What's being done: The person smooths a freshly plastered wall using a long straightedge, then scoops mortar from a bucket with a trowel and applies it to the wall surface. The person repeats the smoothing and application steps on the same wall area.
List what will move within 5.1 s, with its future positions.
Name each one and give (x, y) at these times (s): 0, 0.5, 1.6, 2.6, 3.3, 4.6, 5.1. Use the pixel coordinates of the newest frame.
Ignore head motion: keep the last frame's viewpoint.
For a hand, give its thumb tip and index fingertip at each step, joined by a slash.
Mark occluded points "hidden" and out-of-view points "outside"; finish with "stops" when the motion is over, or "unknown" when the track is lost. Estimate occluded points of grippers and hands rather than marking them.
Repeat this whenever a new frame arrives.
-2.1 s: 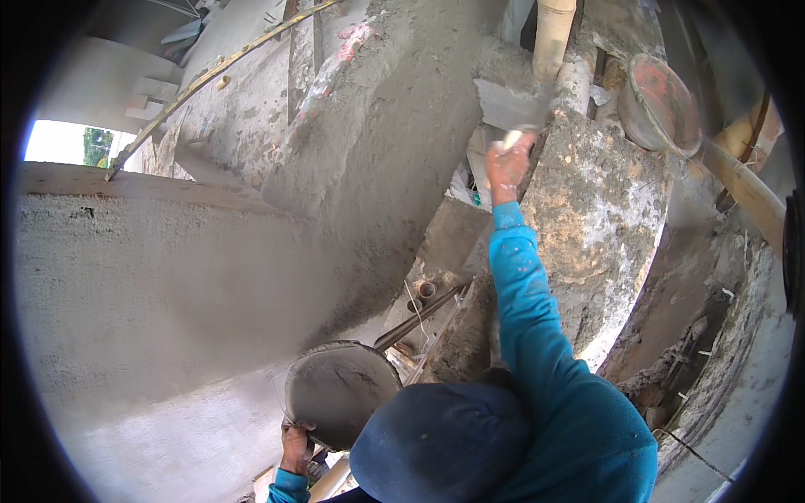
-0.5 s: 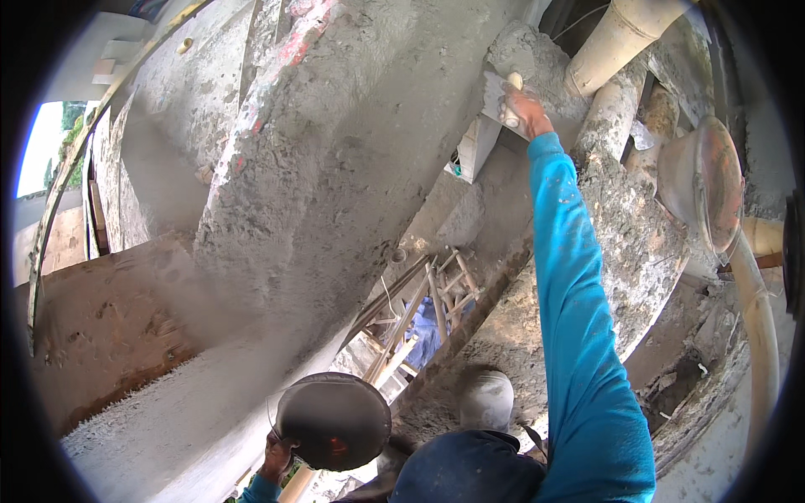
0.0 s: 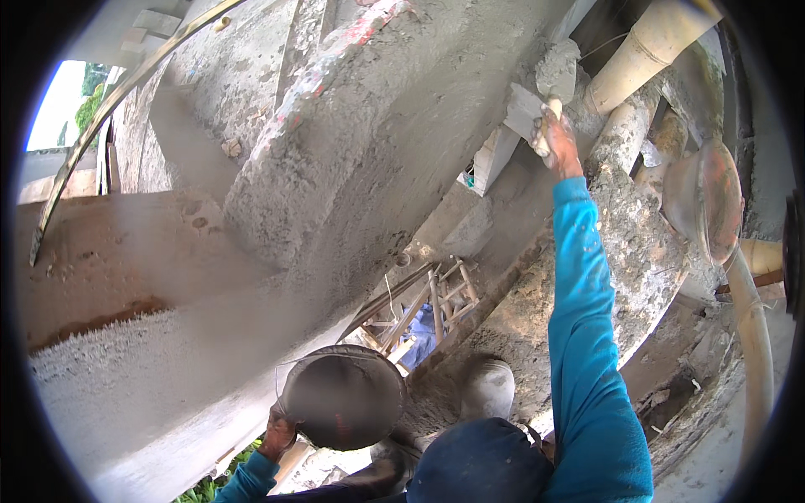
gray mortar bucket: (342, 397) (349, 388) (338, 402) (379, 377) (462, 307) (478, 308) (474, 309)
wooden-handled trowel: (556, 91) (484, 337) (399, 408) (737, 253) hidden (634, 341) (554, 302)
red water bucket: (704, 201) (704, 201) (704, 201) (704, 201) (703, 212) (525, 414) (525, 402)
left hand: (300, 419)/(303, 398) (311, 404)/(315, 395) (346, 416)/(321, 390) (322, 398)/(331, 368) (405, 337)/(414, 283) (470, 347)/(468, 303) (474, 346)/(469, 305)
right hand: (537, 108)/(541, 114) (519, 400)/(519, 356) (422, 426)/(412, 398) (700, 262)/(709, 270) (768, 214)/(781, 225) (564, 438)/(592, 386) (528, 398)/(548, 359)

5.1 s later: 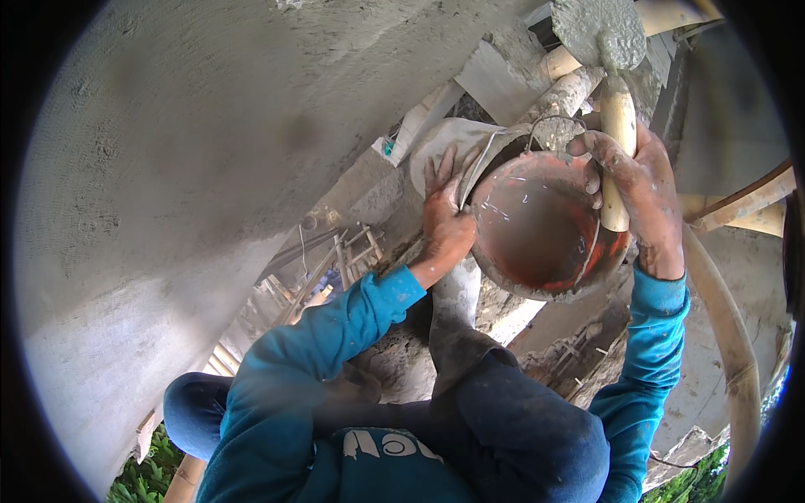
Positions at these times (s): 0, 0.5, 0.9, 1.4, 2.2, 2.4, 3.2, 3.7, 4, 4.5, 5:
gray mortar bucket: (475, 163) (477, 158) (463, 170) (432, 146) (465, 161) (466, 172) (449, 190) (456, 191) (456, 193) (448, 195) (454, 198)
wooden-handled trowel: (609, 60) (597, 47) (657, 77) (722, 172) (579, 207) (520, 183) (499, 178) (517, 187) (489, 224) (487, 187) (489, 203)
red water bucket: (548, 224) (548, 220) (556, 219) (606, 179) (608, 170) stops
left hand: (468, 206)/(474, 157) (463, 200)/(463, 151) (437, 191)/(435, 144) (398, 153)/(394, 120) (420, 178)/(422, 129) (438, 188)/(441, 135) (419, 199)/(412, 152) (436, 204)/(427, 157) (424, 197)/(414, 163) (412, 198)/(404, 174) (426, 210)/(418, 165)
right hand: (597, 138)/(592, 130) (588, 123)/(577, 115) (643, 142)/(636, 141) (693, 176)/(691, 177) (588, 274)/(604, 244) (545, 233)/(558, 205) (525, 231)/(528, 198) (540, 229)/(539, 193) (512, 245)/(512, 227) (515, 239)/(505, 212) (519, 258)/(521, 229)

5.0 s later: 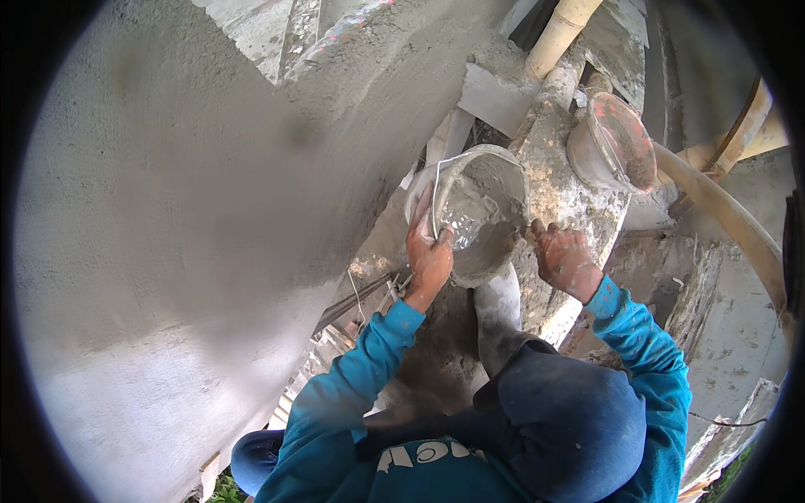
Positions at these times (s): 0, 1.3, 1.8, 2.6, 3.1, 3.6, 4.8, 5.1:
gray mortar bucket: (470, 214) (441, 201) (430, 202) (363, 290) (341, 313) (360, 289) (351, 299) (340, 312)
wooden-handled trowel: (506, 211) (496, 187) (453, 224) (498, 187) (482, 99) (520, 178) (388, 311) (427, 266)
left hand: (449, 230)/(432, 192) (416, 223)/(404, 179) (392, 223)/(383, 187) (316, 308)/(314, 274) (293, 344)/(291, 319) (312, 310)/(313, 273) (318, 335)/(312, 309) (311, 346)/(302, 328)
right hand: (545, 255)/(541, 227) (531, 201)/(533, 188) (493, 262)/(498, 243) (505, 235)/(498, 225) (457, 126)/(474, 118) (559, 249)/(555, 211) (422, 364)/(420, 346) (427, 322)/(429, 306)

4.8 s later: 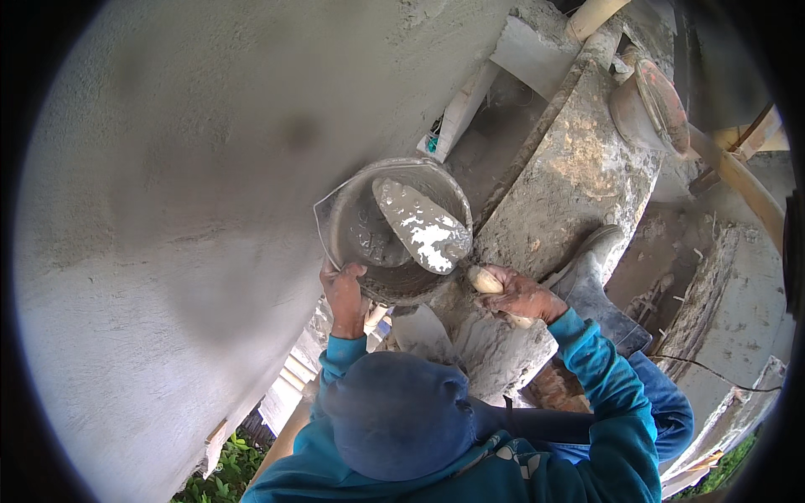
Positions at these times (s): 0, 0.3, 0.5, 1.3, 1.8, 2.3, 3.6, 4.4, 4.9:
gray mortar bucket: (398, 231) (384, 246) (378, 256) (412, 216) (393, 232) (383, 249) (407, 241) (378, 255) (402, 240)
wooden-handled trowel: (440, 245) (490, 195) (493, 149) (463, 222) (413, 263) (505, 162) (428, 271) (472, 137) (472, 230)
left hand: (357, 273)/(350, 244) (348, 286)/(338, 265) (344, 296)/(333, 274) (378, 249)/(372, 217) (354, 274)/(346, 251) (354, 290)/(341, 270) (369, 286)/(361, 253) (351, 299)/(339, 278) (379, 279)/(359, 234)
right hand: (477, 304)/(473, 286) (491, 255)/(489, 239) (464, 170)/(477, 170) (493, 265)/(496, 244) (458, 303)/(449, 293) (483, 195)/(493, 187) (475, 308)/(470, 296) (442, 188)/(454, 179) (505, 276)/(502, 249)

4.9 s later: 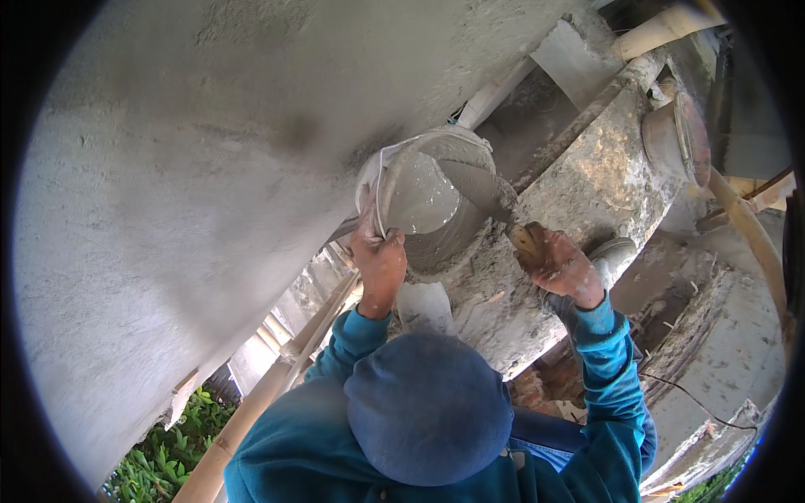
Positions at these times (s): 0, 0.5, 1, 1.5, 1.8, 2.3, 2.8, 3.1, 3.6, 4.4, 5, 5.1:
gray mortar bucket: (430, 201) (427, 206) (393, 219) (413, 201) (452, 187) (451, 188) (419, 201) (422, 204) (495, 165) (441, 171) (379, 234) (370, 245)
wooden-handled trowel: (497, 207) (443, 243) (539, 184) (607, 124) (508, 197) (460, 230) (533, 148) (666, 79) (590, 189) (519, 208) (566, 147) (561, 154)
left hand: (399, 237)/(385, 187) (377, 245)/(372, 207) (354, 258)/(345, 227) (370, 238)/(363, 205) (410, 217)/(409, 180) (396, 221)/(398, 194) (383, 234)/(375, 205) (381, 232)/(377, 203) (453, 183)/(456, 130) (394, 202)/(391, 170) (336, 280)/(326, 257) (326, 297)/(315, 275)
right hand: (522, 259)/(523, 233) (481, 290)/(477, 281) (521, 232)/(520, 230) (599, 211)/(591, 190) (523, 255)/(528, 237) (494, 282)/(490, 275) (495, 178)/(504, 179) (627, 124)/(622, 110) (613, 255)/(620, 232) (541, 278)/(531, 268) (551, 187)/(547, 180) (537, 191)/(537, 184)

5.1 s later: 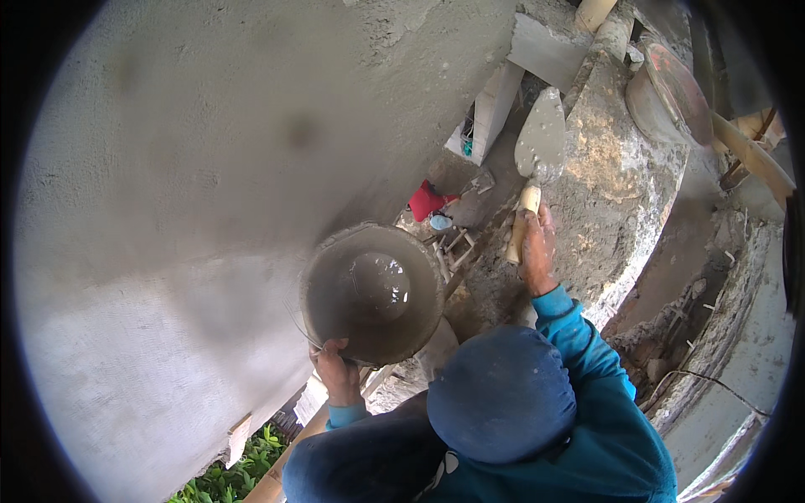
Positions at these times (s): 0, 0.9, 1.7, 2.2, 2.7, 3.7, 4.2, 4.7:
gray mortar bucket: (372, 294) (373, 292) (389, 286) (351, 329) (349, 333) (344, 351) (332, 364) (339, 342)
wooden-handled trowel: (538, 163) (468, 239) (433, 293) (431, 219) (395, 265) (440, 284) (417, 168) (382, 271)
left hand: (340, 344)/(328, 327) (353, 335)/(337, 308) (366, 332)/(344, 302) (337, 369)/(328, 356) (344, 372)/(325, 352) (338, 390)/(330, 377) (334, 401)/(318, 387) (348, 366)/(314, 338)
right hand: (520, 210)/(522, 201) (516, 295)/(510, 255) (482, 293)/(474, 270) (470, 197)/(469, 183) (448, 229)/(416, 217) (490, 259)/(464, 240) (464, 140)/(442, 122) (424, 261)/(406, 252)

